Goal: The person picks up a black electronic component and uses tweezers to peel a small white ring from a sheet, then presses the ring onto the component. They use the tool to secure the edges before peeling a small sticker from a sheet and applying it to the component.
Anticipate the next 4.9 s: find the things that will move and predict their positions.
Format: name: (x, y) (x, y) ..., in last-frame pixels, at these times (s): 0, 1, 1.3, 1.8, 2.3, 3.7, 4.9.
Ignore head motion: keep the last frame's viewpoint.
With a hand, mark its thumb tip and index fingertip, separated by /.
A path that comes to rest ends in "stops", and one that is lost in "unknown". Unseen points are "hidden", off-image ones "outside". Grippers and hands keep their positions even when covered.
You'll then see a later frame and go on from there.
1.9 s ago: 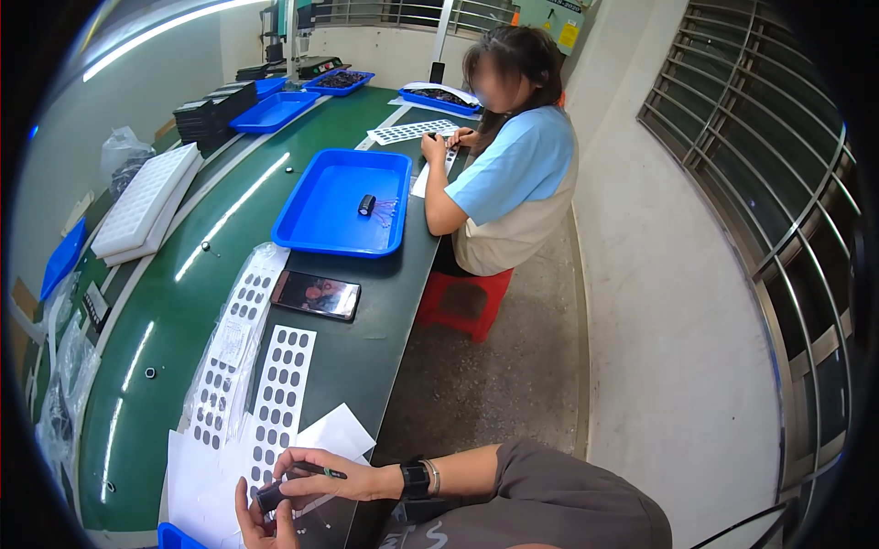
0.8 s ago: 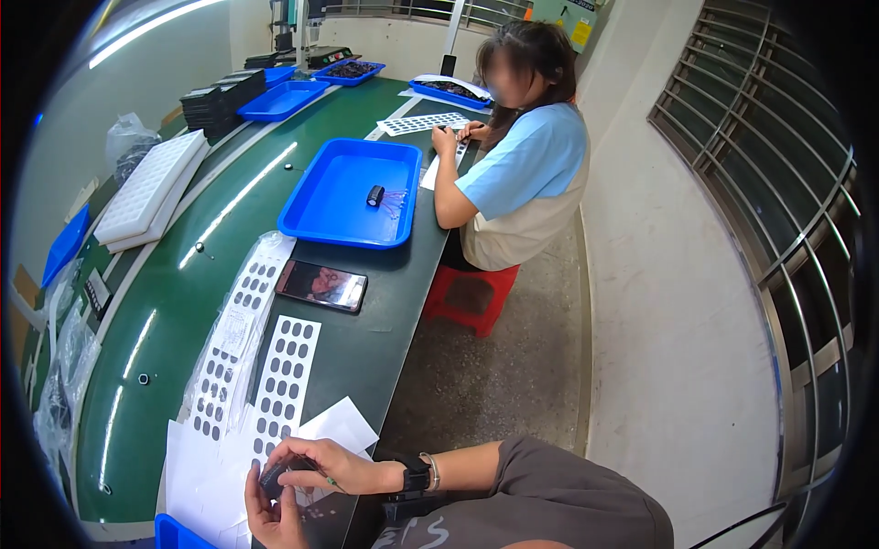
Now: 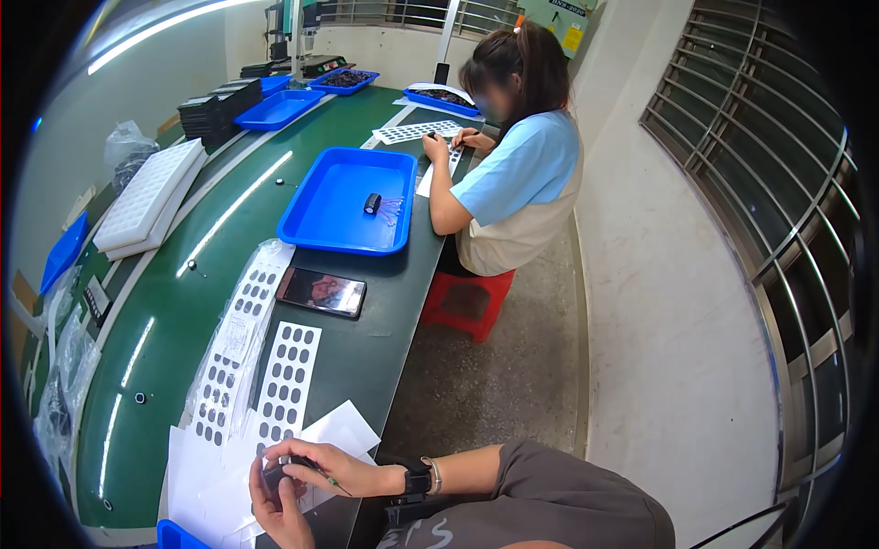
black tweezers: (317, 469) (303, 486) (303, 488) (302, 498) (325, 479) (320, 461) (321, 459)
stack of black wired components: (276, 475) (267, 474) (265, 478) (253, 488) (262, 479) (266, 487) (265, 506)
left hand: (283, 478)/(262, 457) (290, 482)/(259, 455) (283, 481)/(257, 456) (268, 489)/(258, 468) (276, 479)/(275, 461) (278, 490)/(262, 472) (278, 504)/(261, 487)
right hand: (287, 469)/(274, 458) (283, 476)/(262, 460) (285, 483)/(264, 465) (286, 493)/(266, 484) (291, 472)/(277, 470) (294, 481)/(283, 464) (298, 483)/(292, 470)

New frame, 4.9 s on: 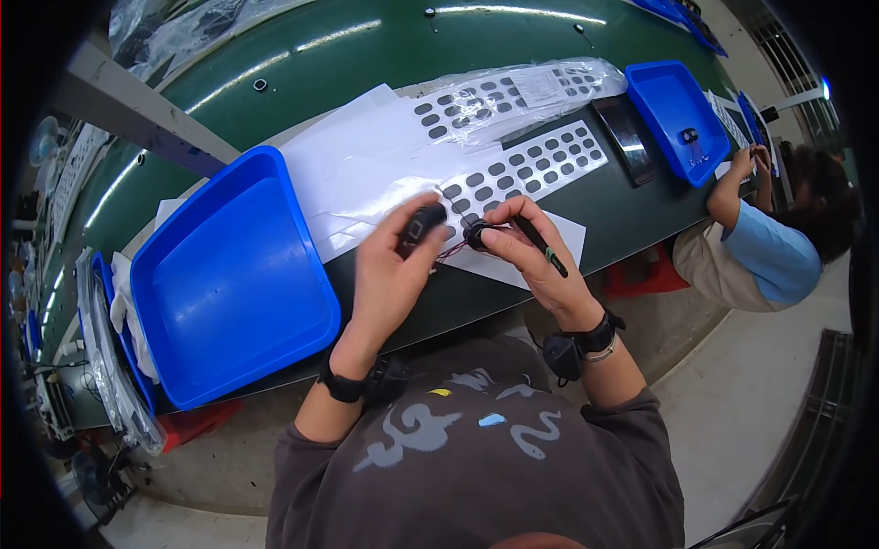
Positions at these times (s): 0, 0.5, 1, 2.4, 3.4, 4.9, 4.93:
black tweezers: (538, 243) (525, 249) (526, 265) (515, 220) (526, 194) (514, 188) (514, 188)
stack of black wired components: (424, 225) (453, 248) (394, 234) (421, 228) (428, 230) (441, 241) (441, 241)
black oval component with white ring: hidden hidden hidden (423, 224) (432, 226) (447, 237) (446, 237)
left hand: (446, 236)/(443, 207) (459, 255)/(463, 220) (428, 239)/(422, 202) (443, 235)/(440, 209) (447, 237)/(445, 210) (458, 255)/(457, 218) (460, 256)/(458, 216)
right hand: (492, 238)/(493, 223) (485, 232)/(481, 228) (504, 243)/(500, 234) (470, 223)/(482, 232) (515, 179)/(505, 199) (485, 184)/(485, 201) (485, 184)/(485, 201)

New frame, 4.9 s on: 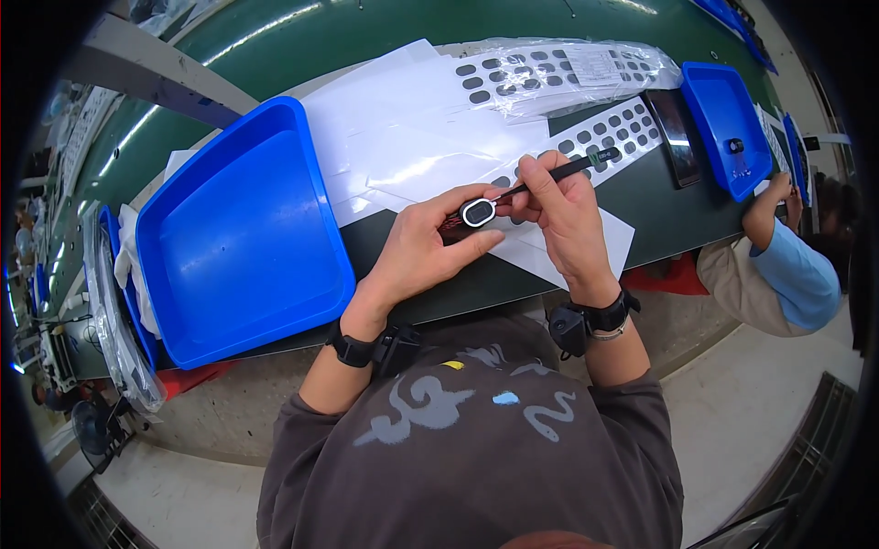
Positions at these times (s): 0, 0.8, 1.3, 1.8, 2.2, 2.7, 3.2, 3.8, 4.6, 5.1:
black tweezers: (560, 172) (567, 173) (565, 171) (563, 173) (566, 173) (580, 218) (527, 243) (644, 222) (561, 186) (570, 196)
stack of black wired components: (472, 215) (474, 215) (475, 212) (473, 212) (473, 214) (472, 216) (466, 209) (452, 192) (459, 191) (464, 190)
black oval component with white ring: (478, 213) (479, 213) (480, 208) (479, 210) (478, 210) (479, 212) (472, 203) (623, 184) (618, 195) (618, 195)
left hand: (491, 235)/(494, 191) (491, 227)/(496, 181) (488, 227)/(494, 186) (490, 229)/(494, 186) (490, 227)/(495, 184) (492, 228)/(496, 189) (479, 225)/(485, 186) (471, 201)/(471, 168) unknown
right hand: (529, 162)/(527, 180) (538, 162)/(530, 181) (540, 157)/(530, 179) (534, 159)/(527, 180) (533, 162)/(529, 181) (531, 209)/(535, 192) (496, 227)/(482, 204) (628, 196)/(635, 187) (512, 192)/(519, 203) (518, 198)/(521, 205)

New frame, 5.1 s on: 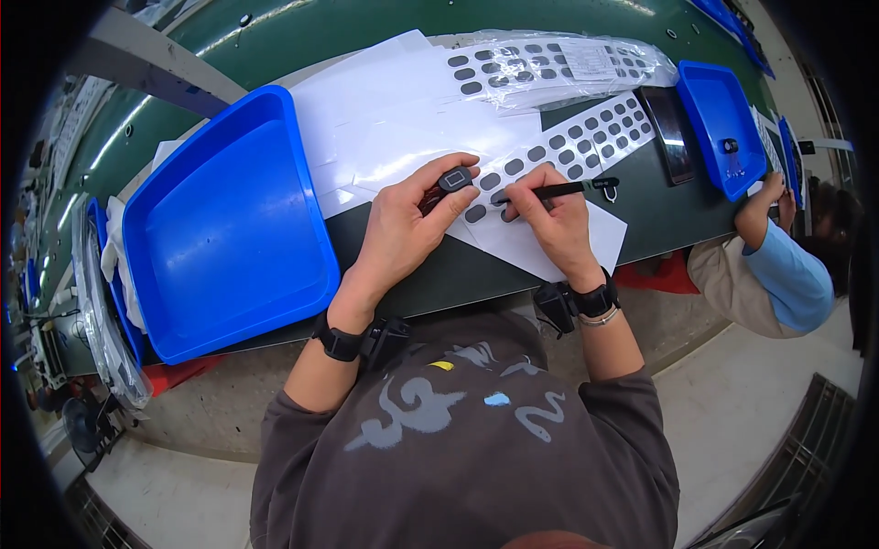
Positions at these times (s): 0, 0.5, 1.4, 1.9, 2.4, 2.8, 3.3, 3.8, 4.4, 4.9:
black tweezers: (560, 189) (583, 183) (560, 160) (560, 162) (562, 165) (598, 202) (552, 247) (510, 236) (585, 249) (542, 244)
stack of black wired components: (452, 181) (456, 185) (465, 201) (464, 202) (465, 204) (467, 208) (472, 206) (442, 208) (436, 195) (427, 179)
sheet of white oval ring stickers: (566, 148) (566, 148) (566, 148) (566, 148) (566, 148) (566, 148) (566, 148) (566, 148) (566, 148) (602, 164)
black oval component with white ring: (455, 178) (458, 183) (471, 197) (468, 198) (469, 200) (473, 204) (478, 202) (473, 209) (611, 187) (611, 187)
black oval component with white ring: hidden hidden hidden hidden hidden hidden hidden hidden (434, 194) (427, 177)
left hand: (468, 194)/(469, 161) (475, 200)/(473, 168) (476, 219)/(479, 187) (476, 219)/(477, 186) (479, 218)/(481, 182) (479, 222)/(487, 185) (471, 222)/(480, 190) (455, 223)/(461, 187) (443, 203)/(449, 172) (441, 191)/(439, 160)
right hand: (508, 191)/(511, 198) (543, 168)/(534, 178) (525, 148)/(513, 171) (516, 155)/(510, 173) (516, 157)/(510, 175) (562, 178)/(539, 176) (503, 230)/(487, 202) (504, 231)/(509, 219) (577, 211)/(592, 207) (516, 237)/(522, 212)

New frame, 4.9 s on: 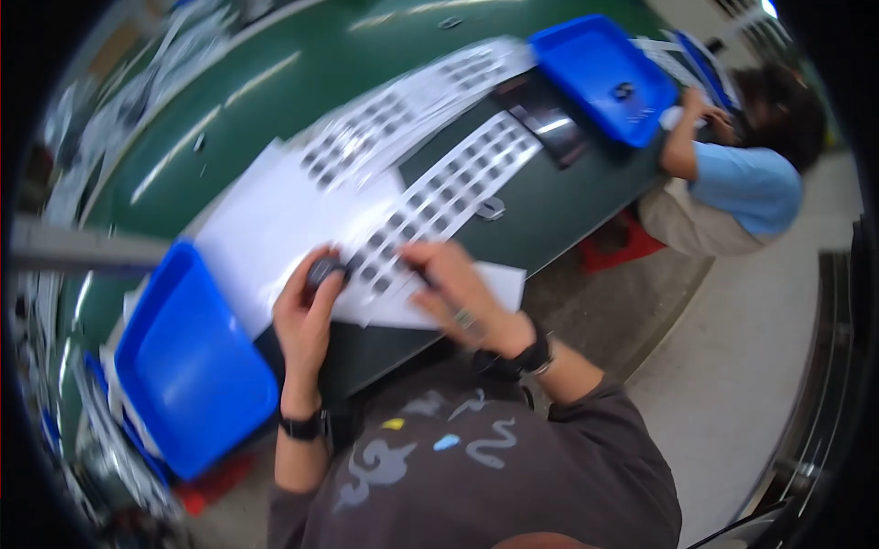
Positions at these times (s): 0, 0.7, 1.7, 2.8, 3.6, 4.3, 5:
black tweezers: (439, 291) (445, 223) (444, 236) (429, 207) (429, 206) (433, 209) (415, 283)
stack of black wired components: (324, 272) (342, 267) (354, 262) (372, 272) (370, 274) (370, 279) (364, 273)
black oval component with white ring: (323, 270) (342, 266) (356, 259) (378, 267) (375, 270) (374, 273) (372, 266)
left hand: (338, 278)/(329, 250) (355, 279)/(345, 243) (368, 275)/(361, 243) (380, 288)/(375, 253) (378, 288)/(376, 253) (379, 290)/(377, 257) (374, 283)/(369, 255)
right hand: (412, 295)/(409, 270) (402, 247)/(416, 252) (402, 259)/(416, 258) (405, 206)/(406, 227) (397, 214)/(403, 231) (393, 225)/(402, 239) (391, 271)/(361, 258)

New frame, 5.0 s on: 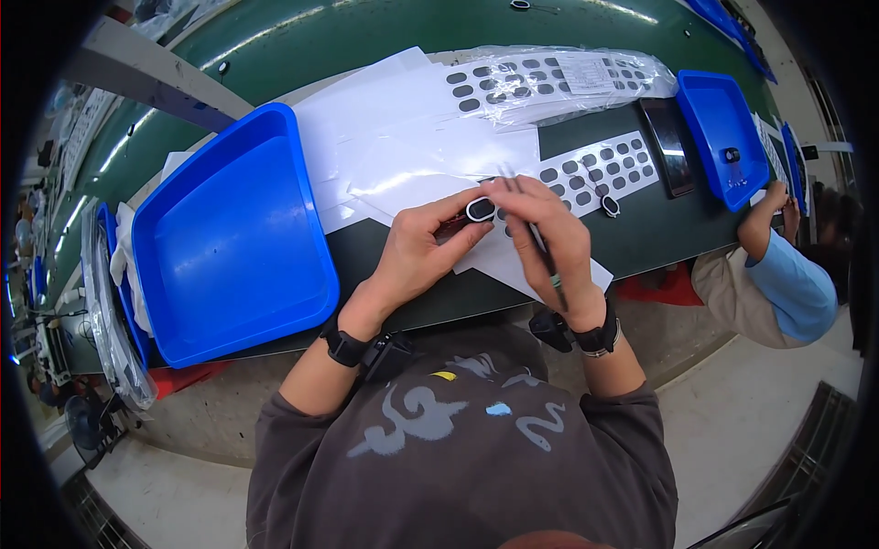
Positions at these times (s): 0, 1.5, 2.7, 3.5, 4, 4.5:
black tweezers: (537, 243) (542, 191) (528, 197) (549, 170) (549, 176) (549, 180)
stack of black wired components: (475, 213) (436, 181) (433, 177) (462, 196) stops
black oval component with white ring: (481, 209) (614, 203) stops
white oval ring sticker: hidden hidden (448, 215) (465, 187) (464, 192) (461, 194)
left hand: (482, 226)/(487, 197) (441, 185)/(439, 157) (442, 183)/(439, 157) (465, 213)/(466, 180) stops
right hand: (513, 222)/(497, 196) (490, 203)/(488, 205) (478, 207)/(485, 205) (523, 162)/(519, 176) (524, 169)/(518, 182) (517, 172)/(512, 184)

